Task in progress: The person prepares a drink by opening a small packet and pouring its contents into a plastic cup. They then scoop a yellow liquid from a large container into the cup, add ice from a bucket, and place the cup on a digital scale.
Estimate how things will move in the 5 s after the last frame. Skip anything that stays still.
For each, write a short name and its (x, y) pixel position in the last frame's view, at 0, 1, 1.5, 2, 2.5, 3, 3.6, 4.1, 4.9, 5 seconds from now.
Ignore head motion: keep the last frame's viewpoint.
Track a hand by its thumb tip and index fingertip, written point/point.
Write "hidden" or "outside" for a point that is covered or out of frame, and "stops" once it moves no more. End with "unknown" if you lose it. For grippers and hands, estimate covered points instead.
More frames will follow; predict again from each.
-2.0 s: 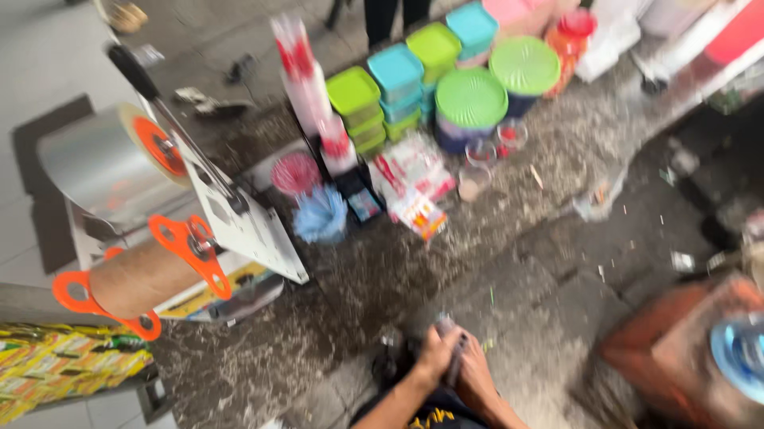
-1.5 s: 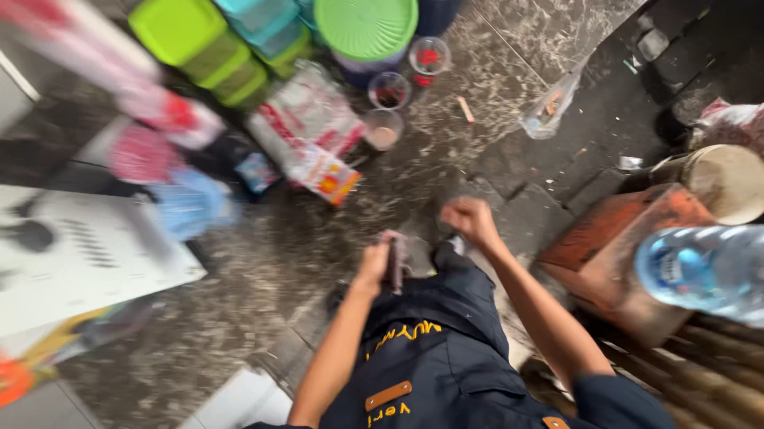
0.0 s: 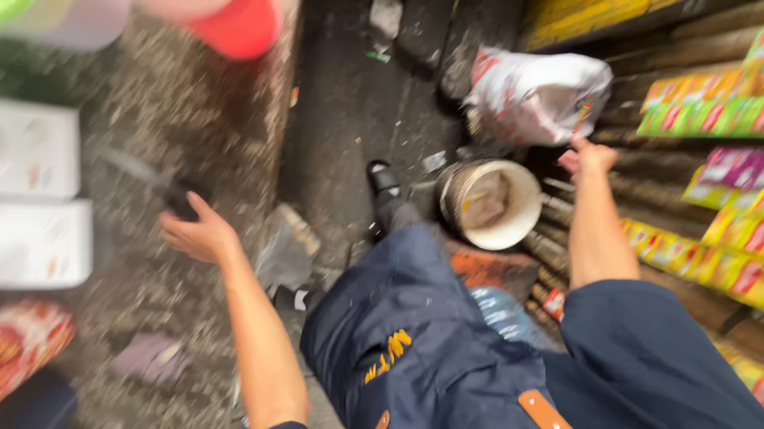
black-handled scissors: (161, 187) outside outside outside outside outside outside outside outside outside
left hand: (191, 198)/(162, 217) outside/(282, 427) outside outside outside outside outside outside outside outside
right hand: (568, 134)/(581, 139) outside outside outside outside outside outside outside outside outside

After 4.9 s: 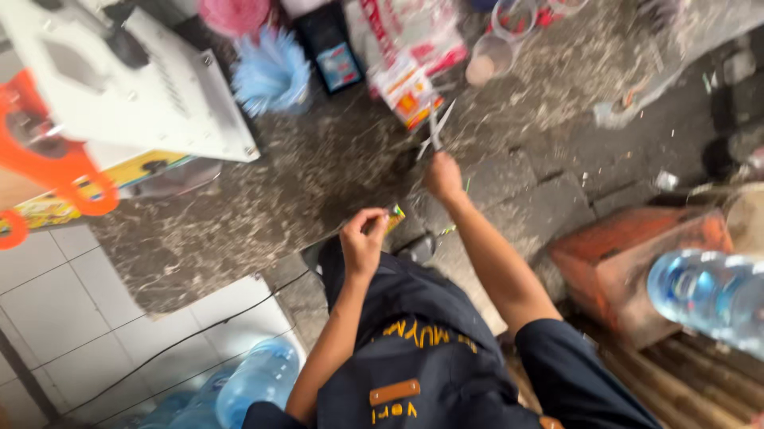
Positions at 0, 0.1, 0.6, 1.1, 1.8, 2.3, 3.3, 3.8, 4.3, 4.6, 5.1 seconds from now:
small yellow packet: (390, 219) (419, 206) (575, 92) outside outside outside outside outside outside outside hidden
left hand: (381, 214)/(380, 210) (409, 204)/(407, 202) (566, 91)/(562, 93) outside outside outside outside outside outside outside outside
right hand: (431, 164)/(433, 158) (432, 159)/(433, 150) (605, 154)/(598, 147) (762, 72)/(754, 69) outside outside outside outside outside outside outside

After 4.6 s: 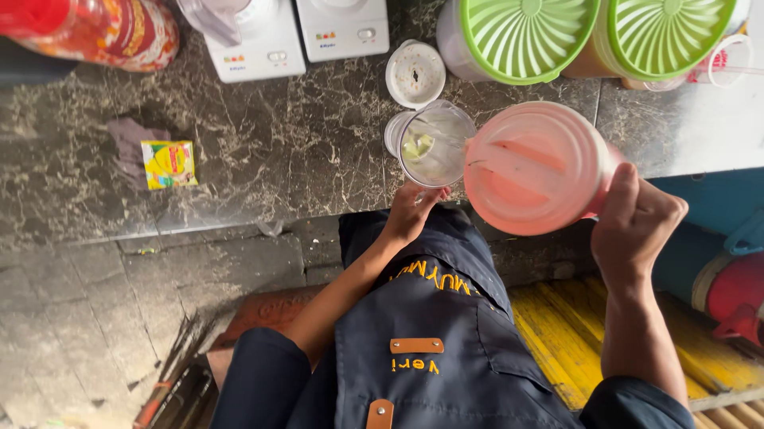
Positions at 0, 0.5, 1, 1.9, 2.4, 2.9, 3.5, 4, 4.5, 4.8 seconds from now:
clear blender cup: (431, 143) (379, 173) (396, 340) (372, 342) (370, 323) (377, 325) (427, 380) (348, 322) (371, 164) (362, 129)
pink lidded pitcher: (540, 168) (518, 147) (518, 91) (510, 159) (448, 333) (453, 292) (437, 277) (501, 220) (458, 202) (474, 144)
left hand: (440, 189)/(445, 192) (400, 219)/(404, 215) (398, 342)/(410, 342) (381, 357)/(385, 352) (391, 369)/(387, 363) (398, 373)/(399, 366) (398, 377)/(401, 378) (348, 344)/(358, 347) (325, 194)/(326, 203) (310, 138)/(311, 150)
right hand: (629, 167)/(610, 211) (561, 144)/(568, 139) (579, 72)/(560, 77) (570, 162)/(548, 162) (484, 348)/(496, 347) (468, 291)/(474, 291) (464, 278)/(485, 294) (570, 215)/(574, 237) (526, 191)/(544, 220) (544, 135)/(543, 166)

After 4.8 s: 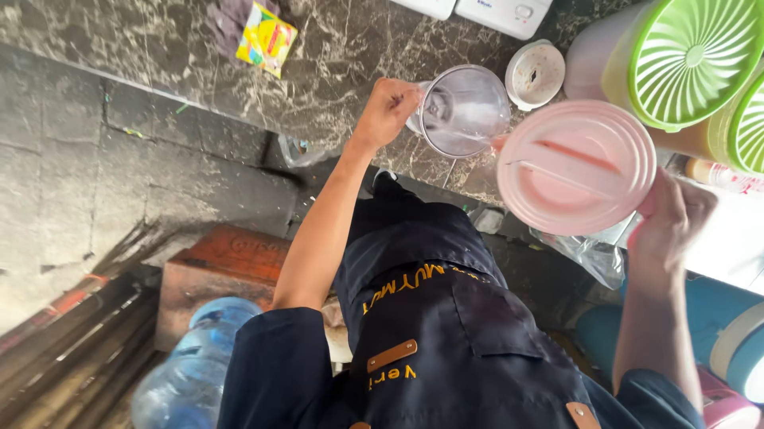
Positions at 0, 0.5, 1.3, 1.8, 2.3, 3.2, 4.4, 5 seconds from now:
small yellow packet: (266, 39) (279, 49) (483, 110) (453, 110) (456, 119) (434, 95) (558, 283) (591, 250)
clear blender cup: (458, 111) (463, 123) (455, 108) (445, 106) (451, 107) (439, 97) (556, 284) (582, 282)
pink lidded pitcher: (577, 167) (548, 185) (553, 166) stops
left hand: (422, 95)/(414, 107) (261, 51)/(240, 38) (429, 88)/(431, 59) (404, 116)/(403, 100) (441, 111)/(453, 98) (415, 139)/(403, 127) (527, 308)/(503, 287) (567, 304)/(546, 296)
right hand: (655, 183)/(638, 210) (612, 203)/(607, 186) (497, 116)/(505, 103) (454, 116)/(461, 109) (447, 133)/(458, 109) (432, 109)/(438, 90) (572, 304)/(583, 303) (623, 278)/(628, 269)

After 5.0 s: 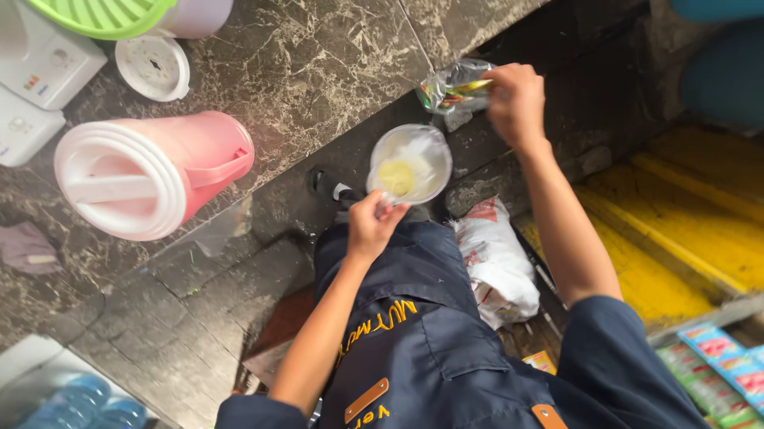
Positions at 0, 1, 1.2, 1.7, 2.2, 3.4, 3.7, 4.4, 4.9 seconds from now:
clear blender cup: (409, 166) (297, 21) outside outside outside outside outside outside outside
left hand: (408, 204)/(388, 212) (325, 68)/(318, 70) (332, 34)/(325, 51) (348, 14)/(346, 47) (377, 1)/(371, 42) outside outside/(377, 8) outside/(311, 40) outside
right hand: (497, 92)/(489, 78) outside unknown

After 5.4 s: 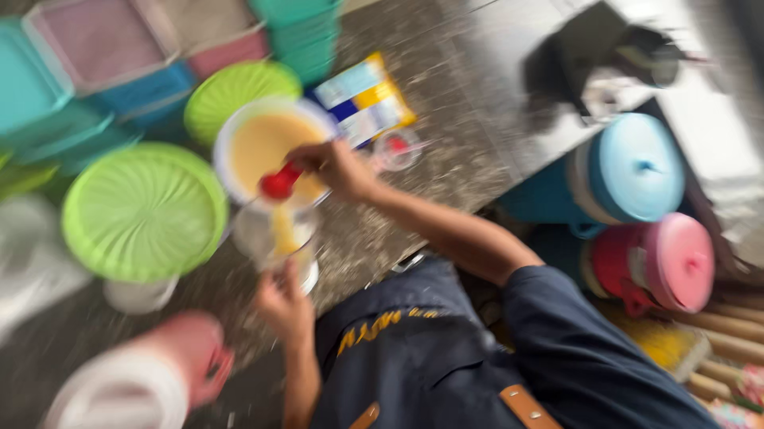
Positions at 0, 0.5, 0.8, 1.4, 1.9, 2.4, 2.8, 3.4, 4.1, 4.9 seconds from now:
clear blender cup: (277, 238) (273, 262) (279, 241) (298, 217) (332, 206) (347, 206) (344, 210) (318, 220) (526, 227) (556, 152)
red measuring scoop: (281, 182) (278, 186) (278, 185) (258, 194) (361, 168) (377, 159) (377, 152) (358, 185) (414, 179) hidden
left hand: (292, 261)/(290, 268) (291, 287)/(291, 310) (298, 262)/(298, 283) (318, 242)/(315, 270) (336, 239)/(332, 246) (346, 225)/(343, 246) (342, 231)/(339, 254) (324, 229)/(321, 235) (511, 247)/(503, 261) (549, 178)/(549, 189)
right hand: (313, 158)/(294, 159) (294, 167)/(287, 167) (310, 154)/(300, 154) (353, 178)/(321, 174) (377, 157)/(367, 149) (388, 151)/(378, 148) (389, 148)/(381, 144) (355, 186)/(351, 181) (557, 337)/(551, 336) (620, 258)/(615, 254)

